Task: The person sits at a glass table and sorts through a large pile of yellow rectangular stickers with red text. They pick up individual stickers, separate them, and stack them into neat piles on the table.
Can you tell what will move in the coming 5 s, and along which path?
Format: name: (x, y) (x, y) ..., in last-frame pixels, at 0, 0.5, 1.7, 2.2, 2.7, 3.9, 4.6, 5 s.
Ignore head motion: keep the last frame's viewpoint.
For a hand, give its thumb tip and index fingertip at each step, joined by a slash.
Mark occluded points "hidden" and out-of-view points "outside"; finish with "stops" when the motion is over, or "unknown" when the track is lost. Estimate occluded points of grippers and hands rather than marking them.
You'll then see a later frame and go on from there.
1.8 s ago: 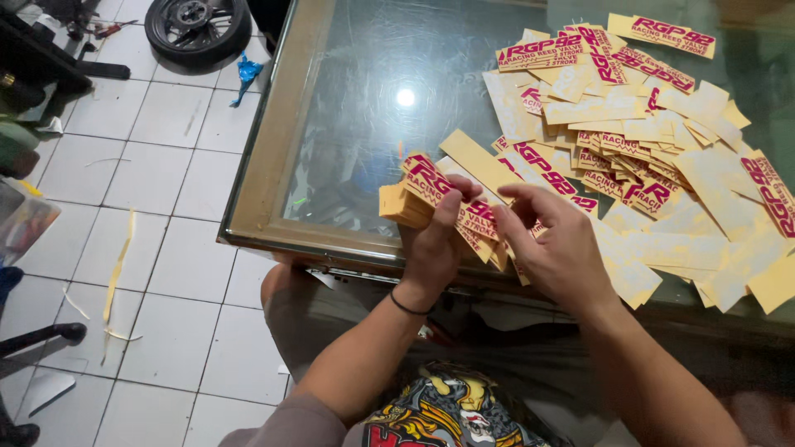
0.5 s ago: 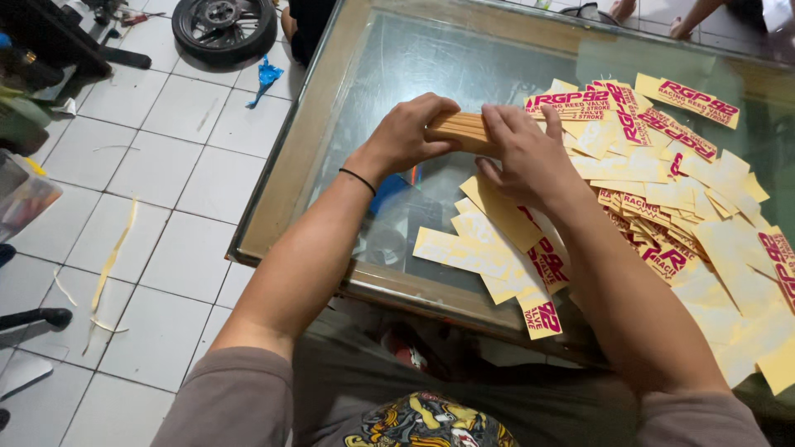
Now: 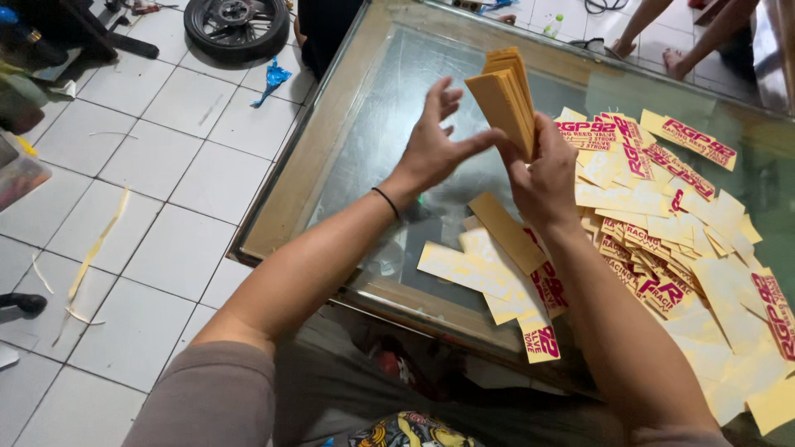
thick stack of yellow stickers: (507, 104) (519, 115) (499, 114) (560, 285) (521, 120) (467, 104) (468, 149) (467, 152)
left hand: (498, 144)/(461, 85) (538, 142)/(527, 101) (522, 138)/(509, 104) (542, 306)/(599, 278) (545, 156)/(536, 112) (488, 80)/(480, 99) (461, 176)/(461, 145) (461, 177)/(459, 151)
right hand: (503, 149)/(516, 138) (508, 167)/(551, 94) unknown

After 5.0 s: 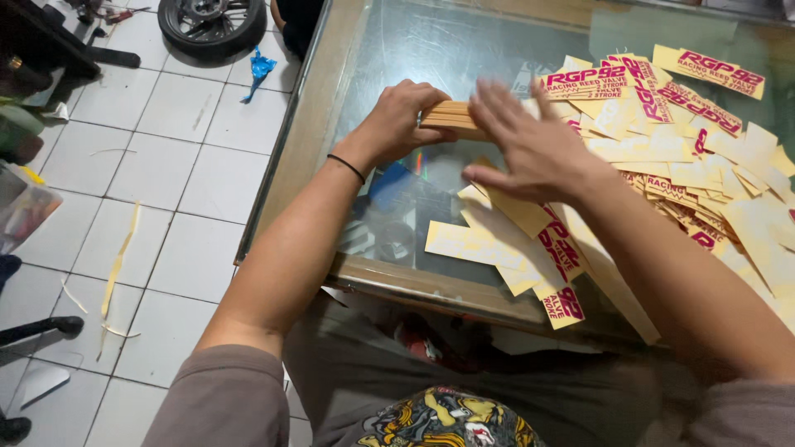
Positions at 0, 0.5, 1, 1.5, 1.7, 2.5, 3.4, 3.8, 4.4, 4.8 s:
thick stack of yellow stickers: (462, 118) (457, 79) (476, 64) (476, 75) (475, 70) (478, 94) (486, 121) (478, 122) (476, 129) (475, 129)
left hand: (460, 146)/(454, 118) (455, 101)/(429, 49) (512, 72)/(483, 44) (505, 70)/(490, 51) (511, 77)/(488, 50) (473, 104)/(435, 24) (468, 139)/(472, 109) (467, 149)/(470, 109) (480, 180)/(462, 147) (447, 166)/(450, 141)
right hand: (465, 180)/(475, 93) (468, 113)/(479, 95) (506, 107)/(519, 46) (460, 141)/(475, 46) (466, 133)/(481, 41) (475, 123)/(505, 113) (495, 155)/(503, 94) (500, 149)/(504, 124) (486, 129)/(490, 117) (478, 174)/(468, 99)

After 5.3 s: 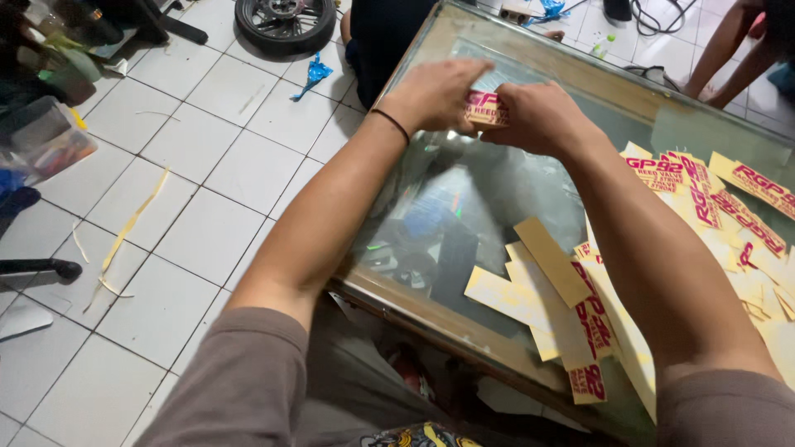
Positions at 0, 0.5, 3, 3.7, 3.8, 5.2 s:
thick stack of yellow stickers: (484, 109) (477, 40) hidden (487, 48) stops
left hand: (481, 140)/(489, 69) (453, 80)/(433, 45) unknown
right hand: (486, 142)/(513, 118) (481, 75)/(505, 67) (659, 401)/(681, 386) (722, 410)/(749, 390) (778, 417)/outside (598, 355)/(600, 334)

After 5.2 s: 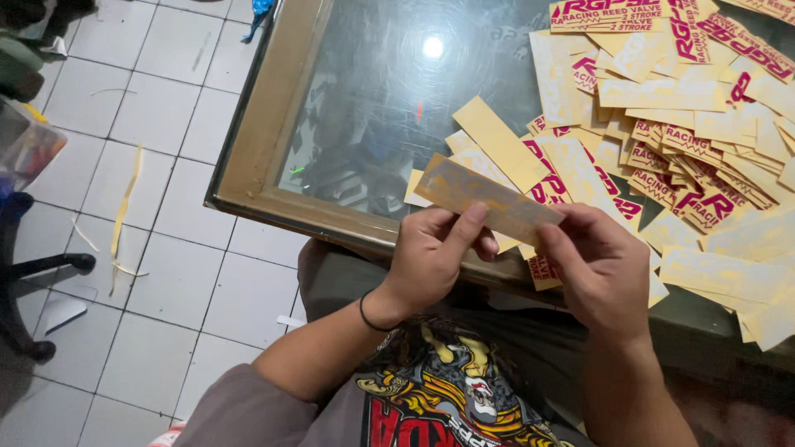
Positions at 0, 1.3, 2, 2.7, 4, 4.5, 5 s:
small bunch of yellow stickers: (488, 202) (516, 110) (606, 45) (597, 79) (558, 29) (574, 48) (589, 50)
yellow sticker with silver lettering: hidden (623, 99) (623, 44) (646, 84) (659, 40) (596, 44) (627, 54)
left hand: (483, 215)/(492, 256) (505, 137)/(524, 154) (620, 57)/(593, 94) (596, 91)/(584, 116) (560, 30)/(570, 55) (567, 47)/(589, 23) (579, 60)/(601, 52)
right hand: (545, 238)/(549, 215) (632, 138)/(635, 148) (634, 90)/(640, 72) (661, 93)/(658, 91) (702, 88)/(702, 92) (618, 105)/(618, 119) (622, 117)/(611, 127)

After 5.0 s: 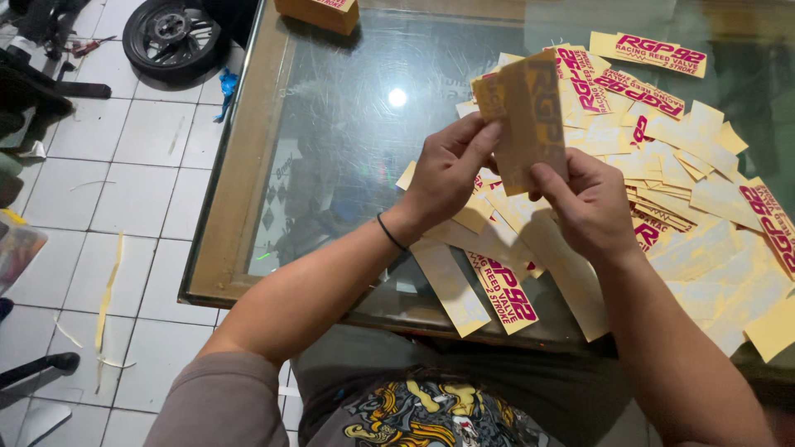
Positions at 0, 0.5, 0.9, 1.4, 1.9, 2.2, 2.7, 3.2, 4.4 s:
small bunch of yellow stickers: (499, 124) (492, 111) (502, 116) (507, 120) (484, 161) (460, 143) (454, 136) (458, 142) (451, 136)
yellow sticker with silver lettering: (533, 122) (566, 105) (570, 102) (570, 102) hidden hidden hidden hidden hidden
yellow sticker with silver lettering: hidden hidden hidden hidden hidden (585, 143) (570, 149) (592, 115) (528, 124)
left hand: (492, 133)/(511, 123) (480, 120)/(507, 112) (492, 138)/(516, 129) (497, 142)/(519, 138) (508, 147)/(536, 124) (475, 119)/(500, 119) (464, 113)/(491, 110) (473, 118)/(498, 126) (482, 122)/(483, 122)
right hand: (541, 172)/(536, 181) (571, 157)/(547, 171) (591, 153)/(559, 157) (594, 153)/(559, 147) (517, 196)/(515, 206) (713, 92)/(705, 86) (567, 169)/(581, 127) (604, 131)/(598, 145) (588, 151)/(579, 160)

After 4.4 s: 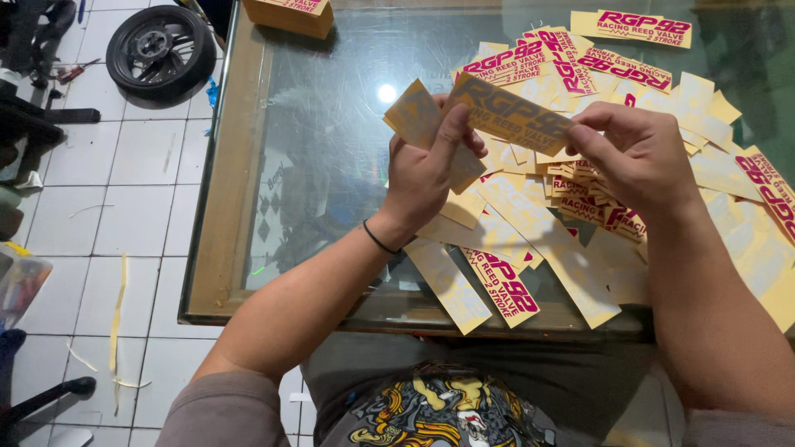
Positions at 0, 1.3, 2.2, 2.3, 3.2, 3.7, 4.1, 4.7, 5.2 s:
small bunch of yellow stickers: (432, 134) (382, 106) (425, 129) (427, 130) (473, 151) (447, 142) (447, 143) (456, 155) (452, 151)
yellow sticker with silver lettering: (509, 114) (417, 69) hidden hidden hidden hidden hidden hidden hidden
pair of yellow stickers with silver lettering: hidden (586, 145) (579, 143) (577, 120) (537, 113) (607, 84) (596, 93) (534, 116) (527, 121)
left hand: (461, 118)/(464, 117) (399, 76)/(414, 89) (444, 125)/(445, 100) (449, 131)/(453, 105) (522, 165)/(511, 164) (481, 125)/(485, 157) (477, 125)/(485, 157) (482, 131)/(505, 144) (477, 131)/(496, 154)
right hand: (574, 136)/(566, 146) (492, 242)/(496, 243) (577, 152)/(585, 139) (588, 118)/(594, 117) (571, 93)/(568, 102) (636, 79)/(634, 81) (624, 88)/(622, 92) (569, 114)/(572, 114) (563, 123)/(567, 123)

